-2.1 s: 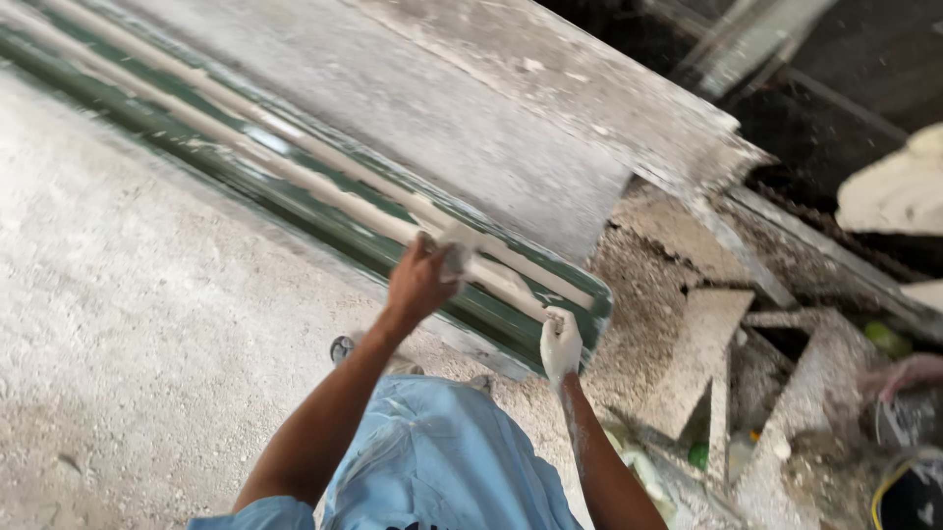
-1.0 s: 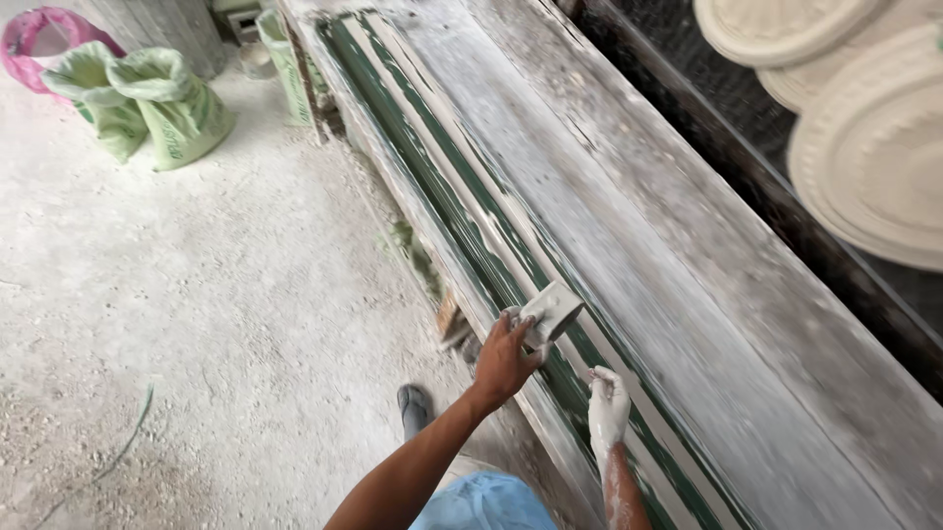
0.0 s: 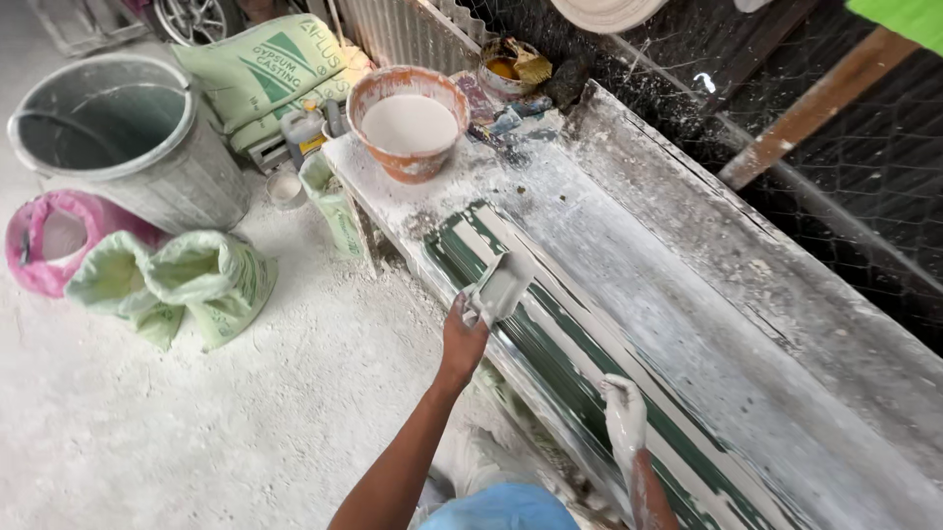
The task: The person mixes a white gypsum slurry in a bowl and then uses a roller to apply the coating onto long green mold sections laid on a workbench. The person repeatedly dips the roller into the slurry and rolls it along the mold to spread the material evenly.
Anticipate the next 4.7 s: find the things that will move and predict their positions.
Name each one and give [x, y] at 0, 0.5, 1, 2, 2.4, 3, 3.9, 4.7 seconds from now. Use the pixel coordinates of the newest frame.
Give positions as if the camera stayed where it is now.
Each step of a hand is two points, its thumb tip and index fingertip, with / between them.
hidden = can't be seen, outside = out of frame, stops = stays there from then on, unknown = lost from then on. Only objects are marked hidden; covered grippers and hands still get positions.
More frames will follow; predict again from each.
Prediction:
small gray rectangular scoop: [501, 287] [400, 102] [408, 115] [409, 97] [423, 90] [444, 200] [444, 219] [521, 267]
left hand: [492, 306]/[471, 287] [387, 124]/[366, 91] [407, 121]/[420, 111] [388, 81]/[395, 81] [396, 82]/[403, 80] [422, 187]/[431, 184] [423, 209]/[426, 207] [506, 257]/[517, 247]
right hand: [607, 384]/[603, 377] [531, 265]/[528, 261] [532, 278]/[533, 271] [521, 321]/[526, 311] [525, 325]/[525, 315] [530, 360]/[530, 352] [521, 352]/[523, 344] [520, 379]/[524, 376]

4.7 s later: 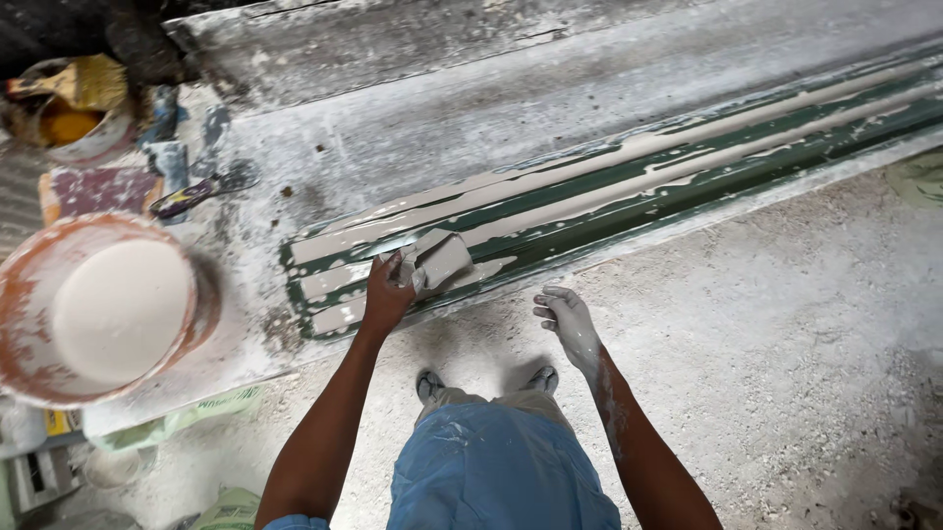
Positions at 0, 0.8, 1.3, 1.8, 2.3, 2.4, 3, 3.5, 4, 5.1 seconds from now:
small gray rectangular scoop: [439, 258] [645, 174] [774, 114] [923, 56] outside outside outside outside outside [666, 160]
left hand: [423, 271]/[412, 252] [623, 188]/[598, 169] [740, 136]/[723, 112] [880, 83]/[863, 57] outside outside outside outside outside [659, 181]/[643, 167]
right hand: [551, 300]/[546, 292] [718, 232]/[707, 228] [845, 166]/[832, 163] outside outside outside outside outside outside [701, 95]/[688, 85]

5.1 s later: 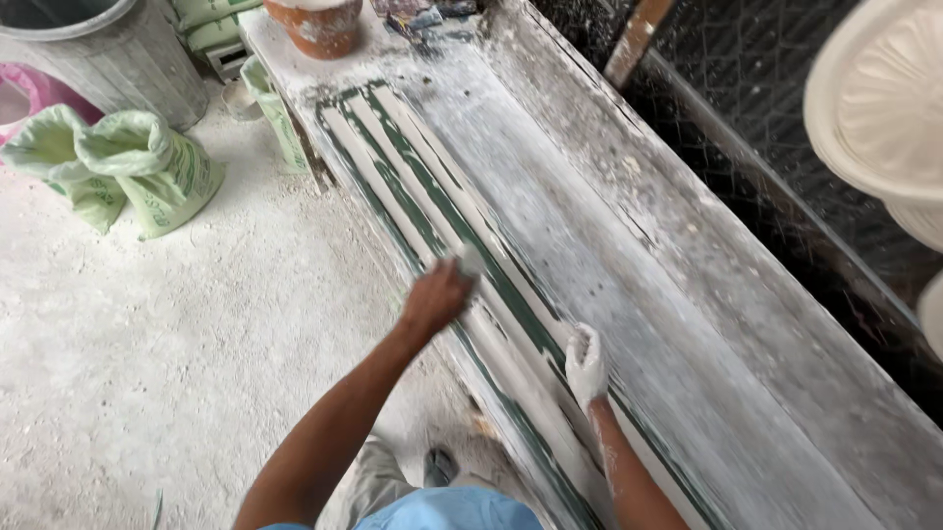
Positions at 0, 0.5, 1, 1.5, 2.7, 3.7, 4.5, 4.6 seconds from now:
small gray rectangular scoop: [467, 265] [386, 126] [411, 90] [412, 103] stops
left hand: [461, 290]/[467, 264] [381, 135]/[375, 106] [375, 73]/[370, 73] [361, 154]/[348, 133] [570, 477]/[555, 437] outside outside outside
right hand: [573, 341]/[580, 328] [439, 208]/[460, 176] [378, 127]/[385, 103] [381, 129]/[386, 104] [599, 455]/[593, 414] outside outside outside

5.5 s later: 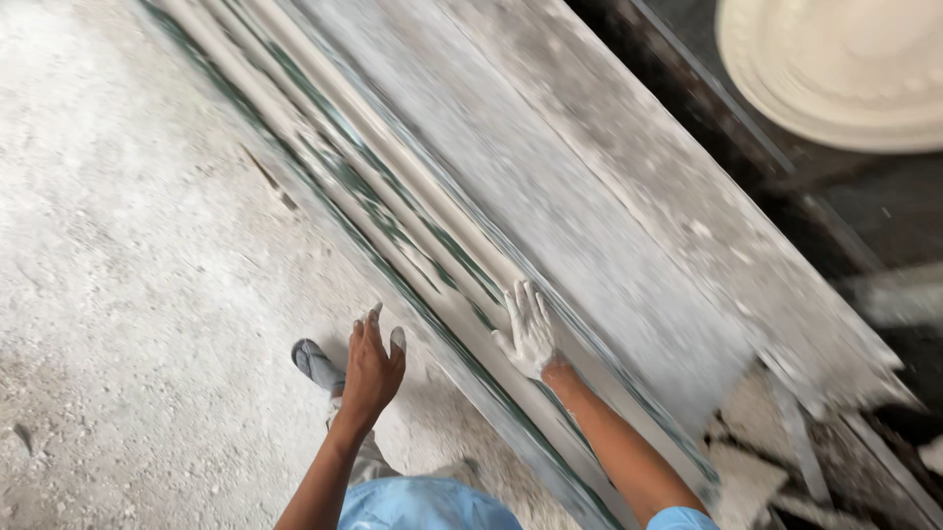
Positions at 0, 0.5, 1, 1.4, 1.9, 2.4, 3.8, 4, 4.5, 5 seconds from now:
left hand: [398, 335]/[374, 308] [212, 206]/[175, 177] [112, 62]/[76, 35] outside outside outside [324, 238]/[312, 213] [385, 291]/[372, 262] [512, 420]/[496, 389] [541, 460]/[534, 425]
right hand: [496, 334]/[509, 290] [350, 173]/[358, 132] outside outside outside outside [427, 262]/[424, 230] [483, 321]/[477, 287] [566, 428]/[558, 388] [637, 447]/[623, 458]

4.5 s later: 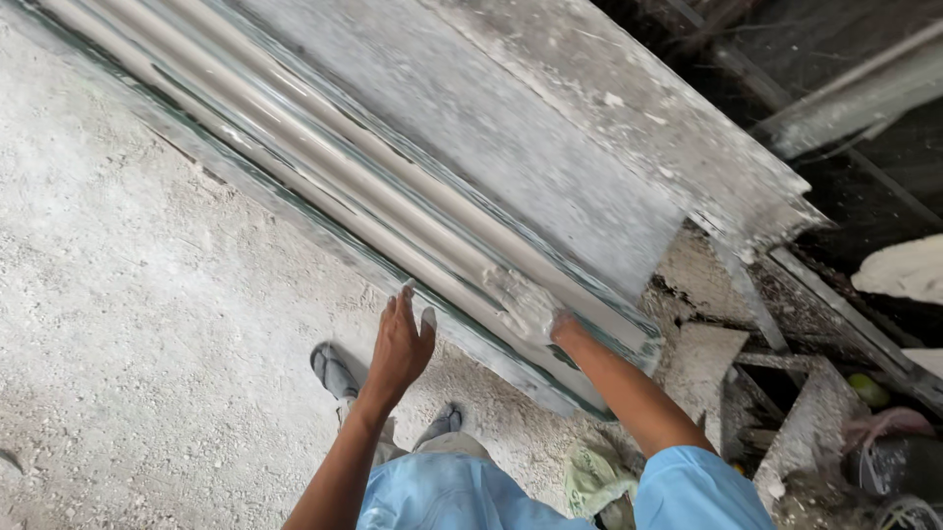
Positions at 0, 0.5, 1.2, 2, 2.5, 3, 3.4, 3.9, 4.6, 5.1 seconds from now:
left hand: [429, 312]/[407, 284] [469, 347]/[456, 313] [476, 365]/[467, 329] [317, 290]/[287, 267] [46, 185]/outside outside outside outside outside [10, 137]/outside
right hand: [501, 314]/[486, 277] [579, 319]/[567, 334] [573, 396]/[577, 368] [442, 288]/[442, 239] [215, 122]/[213, 63] outside outside outside outside [97, 102]/[78, 53]

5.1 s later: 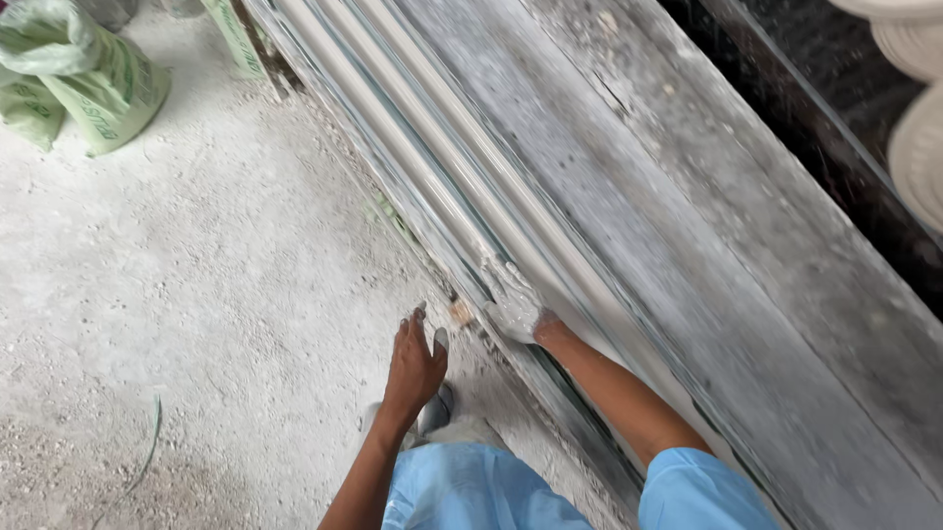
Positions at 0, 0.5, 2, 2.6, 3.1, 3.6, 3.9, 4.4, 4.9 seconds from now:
left hand: [441, 338]/[418, 309] [521, 475]/[500, 440] outside outside outside [449, 457]/[427, 421] [384, 330]/[357, 301] [279, 167]/[257, 137] [254, 27]/outside
right hand: [486, 304]/[486, 264] [617, 422]/[613, 379] outside outside outside/[771, 493] [556, 328]/[599, 285] [459, 238]/[502, 194] [337, 66]/[377, 24] [421, 17]/[402, 37]

